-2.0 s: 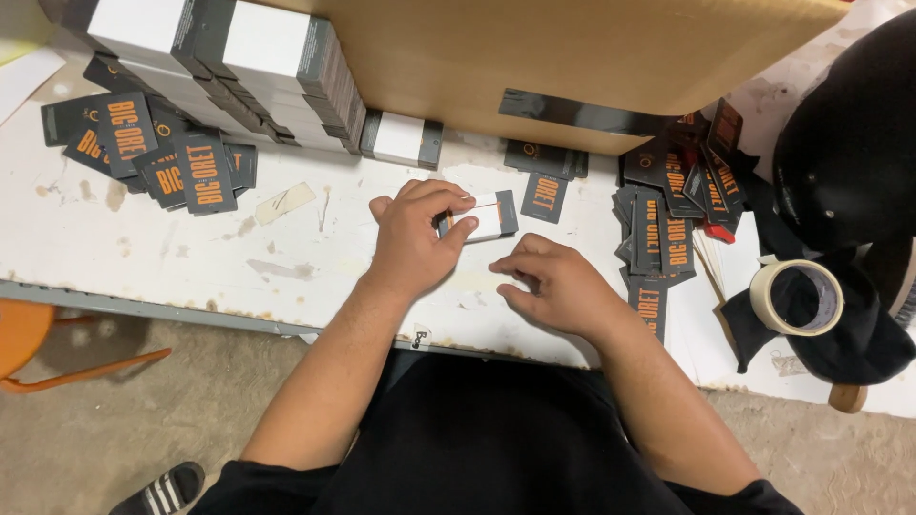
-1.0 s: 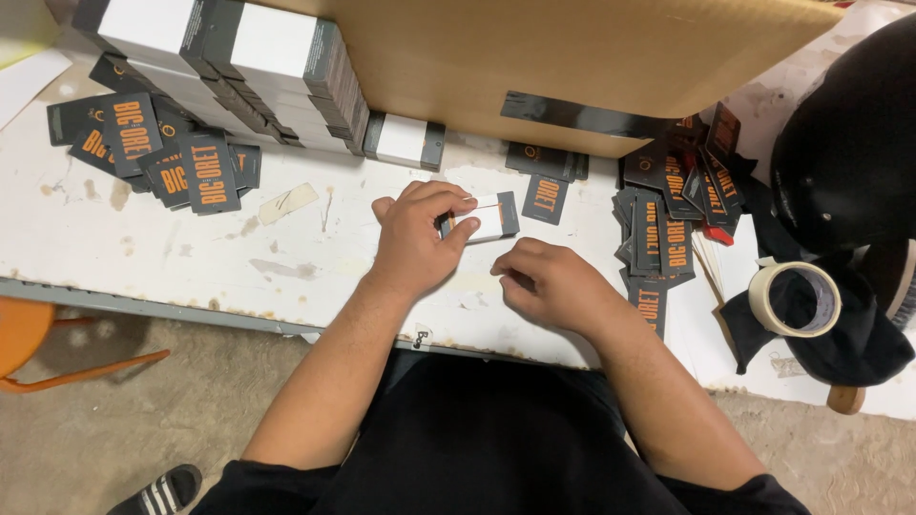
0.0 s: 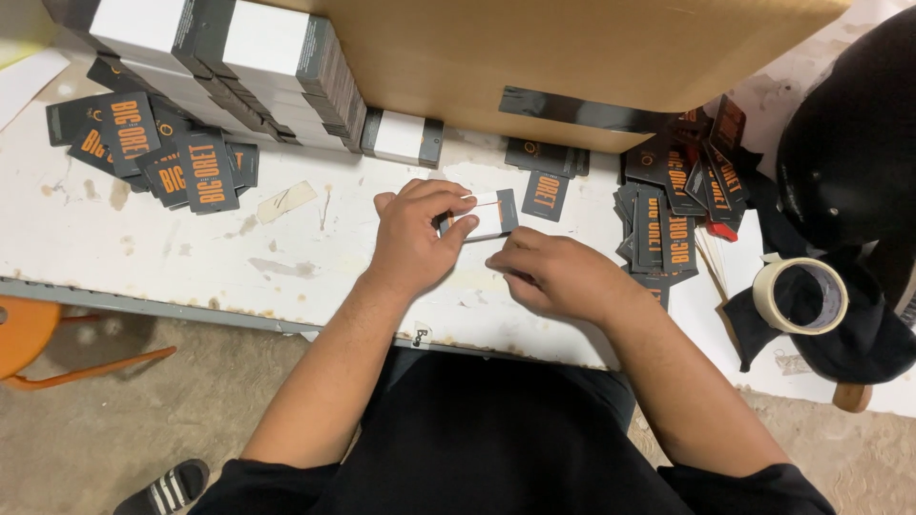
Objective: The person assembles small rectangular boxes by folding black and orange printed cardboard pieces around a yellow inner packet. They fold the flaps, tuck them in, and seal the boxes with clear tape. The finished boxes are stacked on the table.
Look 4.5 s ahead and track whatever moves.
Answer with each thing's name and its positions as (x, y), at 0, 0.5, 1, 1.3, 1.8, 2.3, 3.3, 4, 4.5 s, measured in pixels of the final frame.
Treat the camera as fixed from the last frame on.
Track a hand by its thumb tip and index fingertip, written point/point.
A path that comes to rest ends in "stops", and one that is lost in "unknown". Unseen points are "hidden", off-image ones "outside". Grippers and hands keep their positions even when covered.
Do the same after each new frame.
small strip of tape: (479, 279) (479, 279) (479, 279) (479, 279) (479, 279) (507, 282) (517, 259) (483, 221) (478, 218)
right hand: (504, 271)/(498, 269) (498, 274)/(499, 277) (504, 273)/(498, 272) (500, 277)/(497, 279) (503, 279)/(504, 283) (509, 277)/(506, 279) (527, 255)/(528, 246) (494, 216)/(495, 208) (487, 217)/(489, 212)

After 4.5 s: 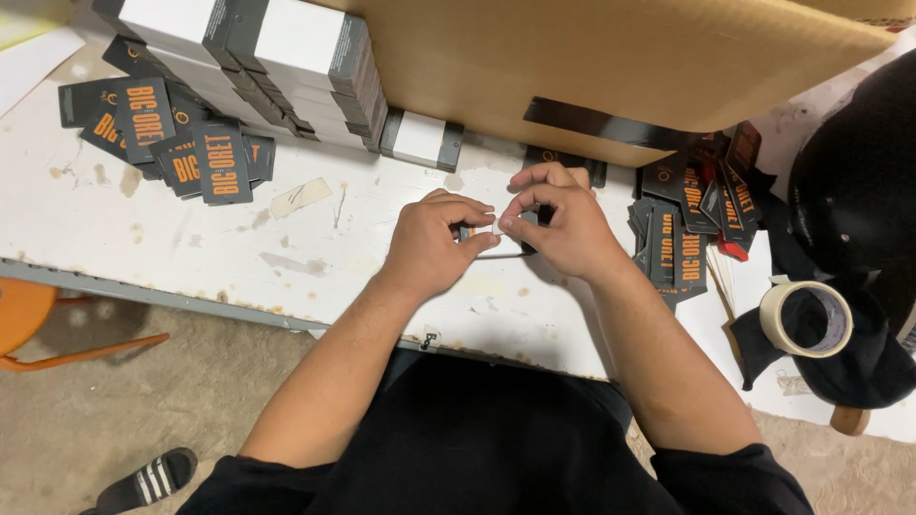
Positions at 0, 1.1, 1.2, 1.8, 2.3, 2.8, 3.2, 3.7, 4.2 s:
white-banded stack of black tags: (498, 239) (496, 238) (497, 238) (500, 238) (490, 237) (497, 239) (504, 239) (507, 239) (516, 243)
left hand: (490, 233)/(490, 221) (487, 238)/(482, 228) (487, 239)/(482, 229) (486, 241)/(485, 221) (488, 246)/(476, 211) (495, 246)/(487, 218) (508, 264)/(498, 216) (530, 274)/(514, 202) (545, 270)/(534, 216)
right hand: (506, 225)/(509, 219) (500, 223)/(505, 201) (502, 223)/(507, 197) (511, 212)/(504, 201) (522, 258)/(493, 231) (510, 273)/(501, 220) (510, 269)/(514, 208) (501, 273)/(511, 220) (514, 283)/(535, 194)

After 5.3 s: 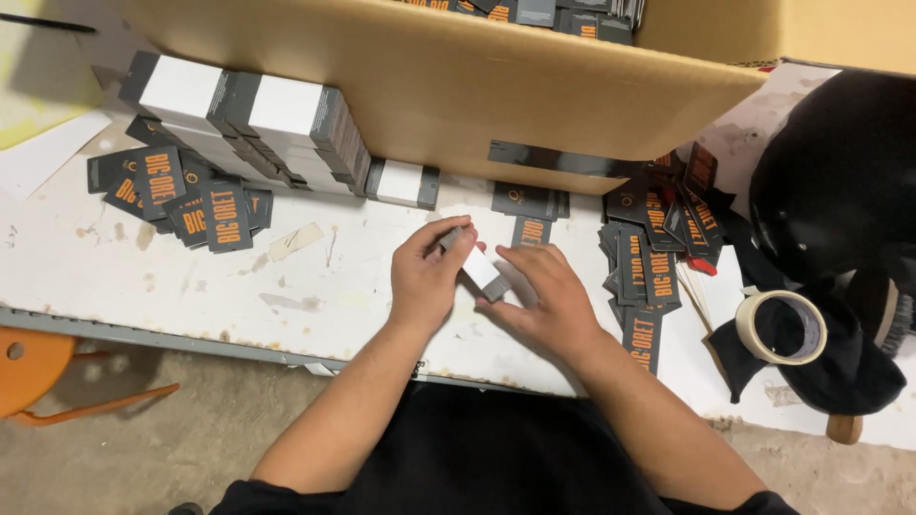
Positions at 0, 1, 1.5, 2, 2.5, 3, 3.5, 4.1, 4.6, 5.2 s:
white-banded stack of black tags: (477, 266) (490, 260) (483, 268) (489, 266) (503, 260) (507, 262) (506, 266) (479, 257) (459, 250) (419, 200)
left hand: (476, 235)/(469, 218) (467, 252)/(474, 224) (477, 265)/(474, 227) (475, 282)/(478, 244) (500, 281)/(501, 232) (495, 279)/(507, 235) (490, 281)/(505, 239) (467, 256)/(444, 235) (448, 260)/(419, 236) (408, 216)/(385, 196)
right hand: (481, 298)/(495, 247) (502, 273)/(523, 241) (497, 286)/(510, 247) (504, 285)/(532, 236) (502, 283)/(529, 230) (511, 285)/(519, 244) (515, 290)/(517, 249) (478, 293)/(520, 243) (480, 285)/(506, 230) (445, 229)/(455, 185)

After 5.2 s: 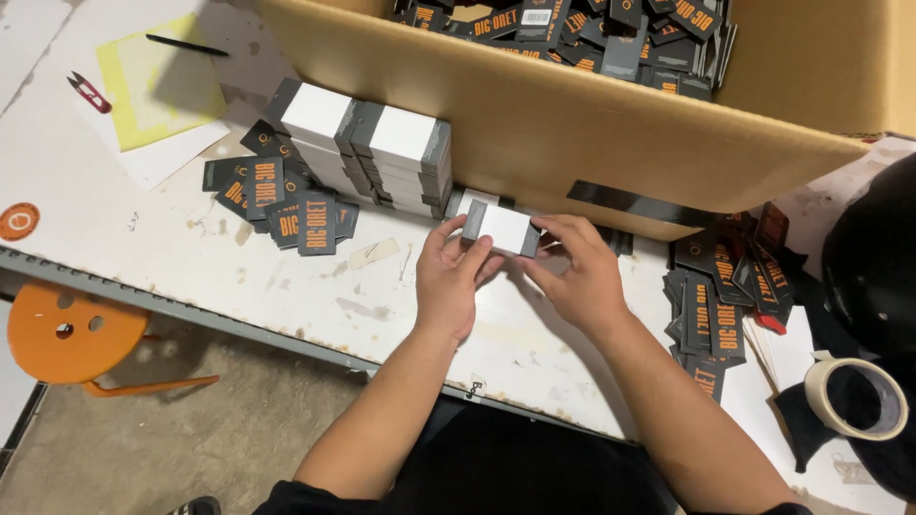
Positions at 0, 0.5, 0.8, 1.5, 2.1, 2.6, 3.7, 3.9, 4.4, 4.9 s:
white-banded stack of black tags: (501, 229) (488, 206) stops
bunch of black and orange tags: (704, 313) (704, 313) (704, 313) (704, 313) (704, 313) (704, 313) (704, 294) (693, 300) (692, 305) (703, 305)
left hand: (490, 243)/(466, 222) (481, 249)/(456, 224) (481, 248)/(451, 223) (487, 256)/(446, 222) (484, 255)/(447, 222) (481, 258)/(449, 221) (644, 306)/(645, 299) (655, 310)/(657, 308) (641, 294)/(648, 297) (647, 303)/(655, 308)
right hand: (522, 258)/(538, 219) (504, 230)/(521, 208) (497, 229)/(513, 209) (494, 232)/(521, 202) (502, 242)/(523, 210) (501, 238)/(526, 206) (685, 310)/(727, 307) (672, 315)/(716, 314) (678, 319)/(714, 316) (680, 315)/(751, 298)

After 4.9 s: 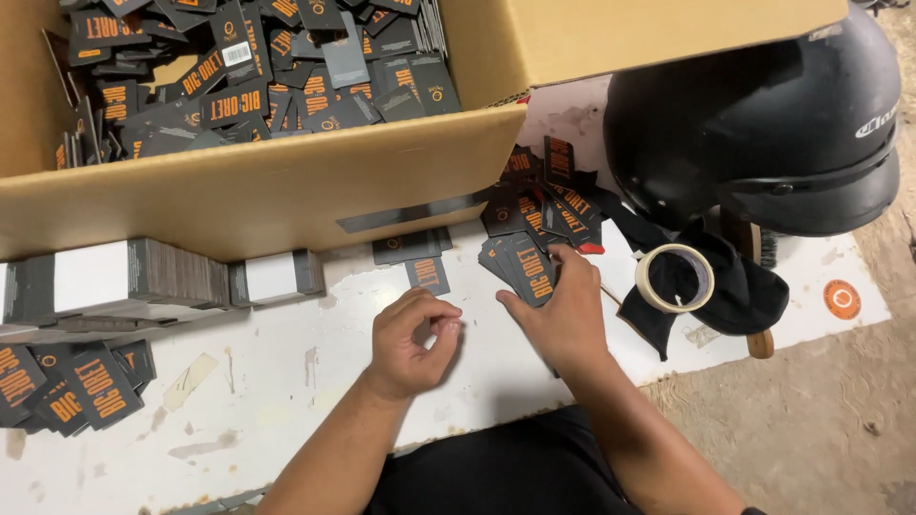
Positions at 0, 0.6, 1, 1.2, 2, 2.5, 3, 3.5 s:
bunch of black and orange tags: (530, 267) (552, 266) (487, 299) (443, 274) (440, 285) (448, 277) (430, 272) (429, 286)
left hand: (453, 315)/(462, 317) (454, 310)/(461, 313) (463, 311)/(453, 267) (432, 289)/(424, 275) (444, 291)/(443, 274) (427, 283)/(427, 258) (402, 273)/(386, 246) (415, 274)/(395, 270)
right hand: (504, 296)/(554, 250) (533, 283)/(574, 232) (473, 336)/(493, 249) (474, 303)/(482, 250) (441, 301)/(456, 268) (482, 271)/(482, 252) (464, 289)/(491, 260) (449, 298)/(447, 272)

